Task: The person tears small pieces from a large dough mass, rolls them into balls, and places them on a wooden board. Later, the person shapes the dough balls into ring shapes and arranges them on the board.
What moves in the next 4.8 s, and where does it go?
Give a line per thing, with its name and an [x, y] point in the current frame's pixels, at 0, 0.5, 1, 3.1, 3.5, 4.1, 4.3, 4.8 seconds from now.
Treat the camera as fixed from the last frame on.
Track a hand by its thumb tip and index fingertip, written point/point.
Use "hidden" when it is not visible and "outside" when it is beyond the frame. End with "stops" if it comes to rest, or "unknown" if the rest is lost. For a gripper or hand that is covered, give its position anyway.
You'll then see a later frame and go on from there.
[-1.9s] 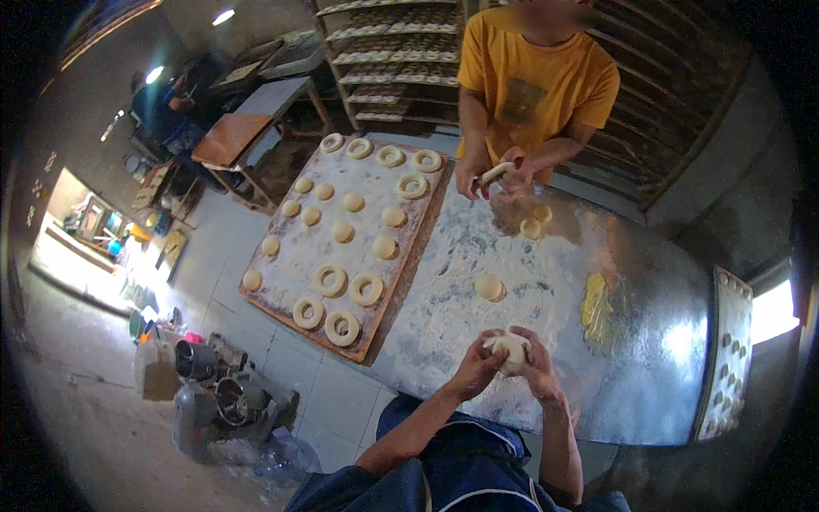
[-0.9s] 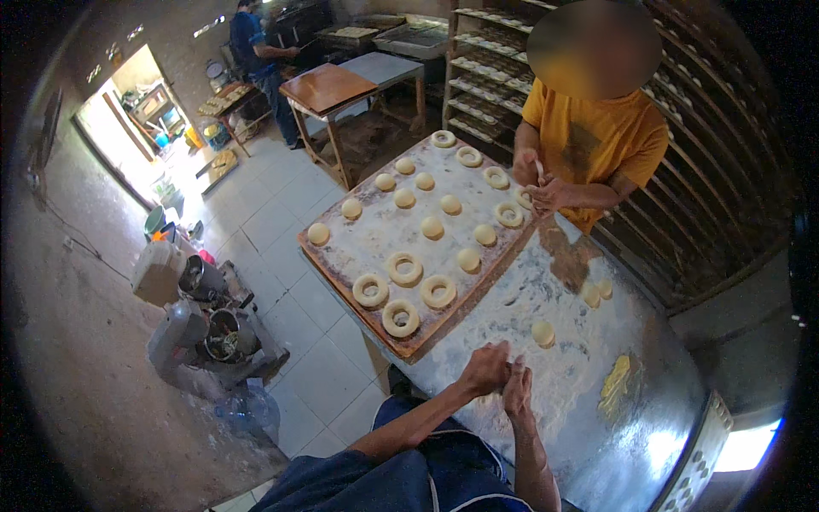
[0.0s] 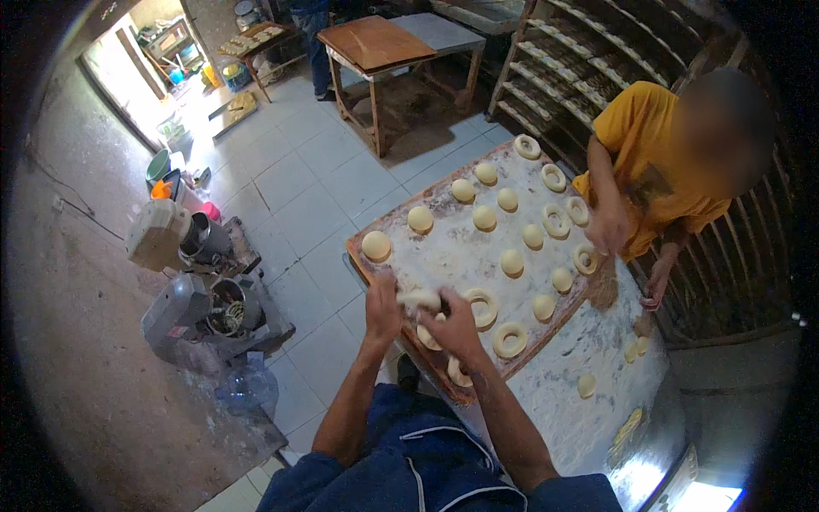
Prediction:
dough piece shaped into a ring: [418, 301] [401, 292] stops
dough piece shaped into a ring: [586, 385] [586, 385] [575, 403] [467, 324] [452, 271] stops
dough piece shaped into a ring: [376, 244] [376, 244] [376, 244] [376, 244] [376, 244] [359, 254] [368, 253] [558, 405]
dough piece shaped into a ring: [420, 219] [420, 219] [420, 219] [420, 219] [420, 219] [404, 224] [422, 244] [567, 423]
left hand: [386, 274]/[399, 289] [389, 273]/[385, 263] [579, 411]/[580, 401] [467, 309]/[459, 313] [442, 245]/[434, 247] [373, 253]/[365, 240] [380, 255]/[373, 238] [560, 410]/[568, 392]
right hand: [420, 306]/[426, 292] [568, 395]/[583, 385] [572, 412]/[588, 404] [481, 315]/[465, 331] [460, 274]/[484, 252] [409, 228]/[414, 217] [406, 262]/[425, 233] [556, 422]/[568, 419]

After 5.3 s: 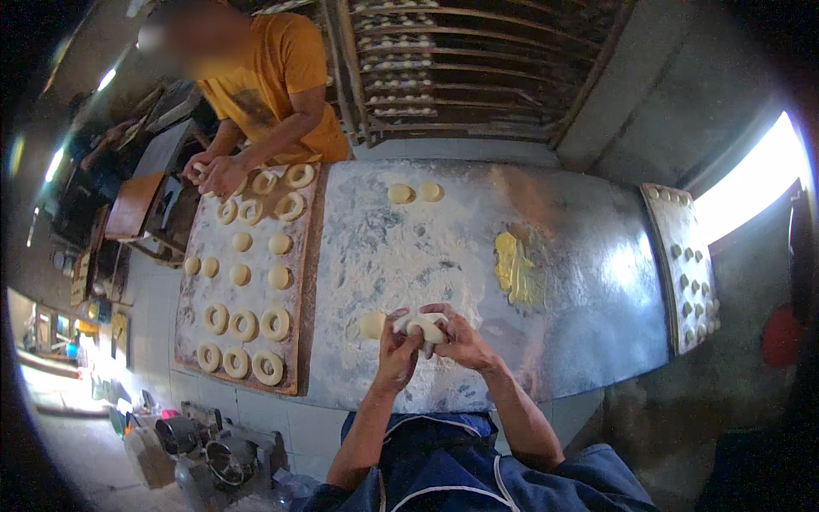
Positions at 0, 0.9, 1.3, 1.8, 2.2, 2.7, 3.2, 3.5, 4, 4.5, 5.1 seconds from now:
dough piece shaped into a ring: [372, 325] [372, 325] [372, 325] [372, 325] [372, 325] [399, 338] [435, 345] [449, 337] [409, 347] [251, 348] [187, 310]
dough piece shaped into a ring: [422, 328] [315, 336] [215, 364] [189, 344] stops
left hand: [426, 337]/[416, 313] [301, 323]/[311, 330] [217, 351]/[218, 357] [181, 342]/[184, 346] [192, 343]/[178, 340] [396, 341]/[395, 328] [433, 354]/[418, 330] [428, 324]/[429, 329] [383, 328]/[390, 338] [251, 334]/[257, 335] [176, 305]/[179, 309]
right hand: [431, 340]/[427, 309] [320, 311]/[325, 333] [206, 354]/[230, 363] [203, 342]/[197, 318] [389, 317]/[392, 299] [401, 345]/[418, 320] [441, 324]/[429, 319] [455, 308]/[438, 329] [412, 322]/[402, 341] [248, 335]/[268, 346] [206, 310]/[208, 290]

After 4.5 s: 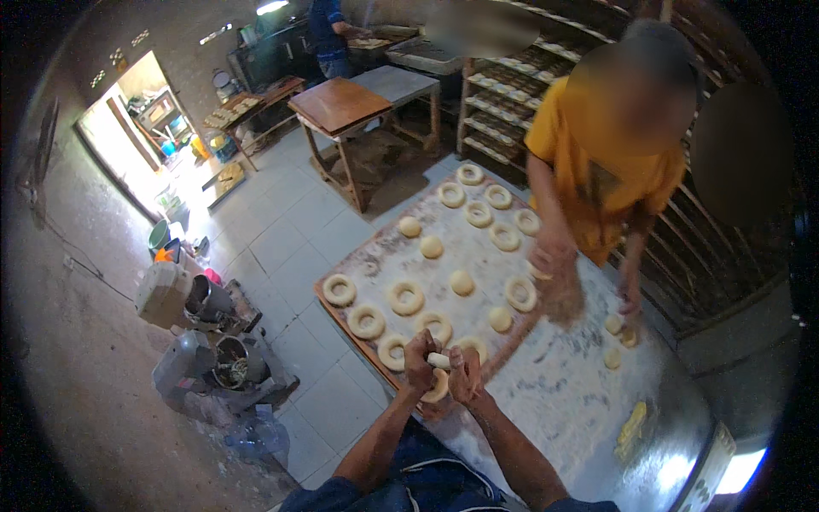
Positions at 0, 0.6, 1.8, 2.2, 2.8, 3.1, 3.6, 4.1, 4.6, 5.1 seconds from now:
dough piece shaped into a ring: [439, 361] [375, 262] stops
dough piece shaped into a ring: [499, 319] [499, 319] [579, 420] [579, 436] [539, 413] [510, 381] [501, 334] [500, 326] stops
dough piece shaped into a ring: [462, 283] [462, 283] [462, 283] [462, 283] [462, 283] [462, 283] [462, 283] [548, 406] [568, 424] [577, 441]
left hand: [438, 343]/[438, 346] [358, 243]/[356, 247] [572, 421]/[574, 412] [571, 423]/[575, 413] [531, 384]/[530, 400] [511, 370]/[507, 373] [489, 314]/[482, 317] [501, 324]/[501, 310] [565, 424]/[564, 420] [575, 430]/[578, 426]
right hand: [450, 350]/[447, 366] [392, 276]/[406, 260] [574, 427]/[591, 413] [598, 423]/[574, 428] [560, 405]/[536, 409] [524, 378]/[508, 388] [497, 343]/[509, 334] [546, 411]/[558, 406] [564, 429]/[587, 415] [592, 427]/[573, 427]

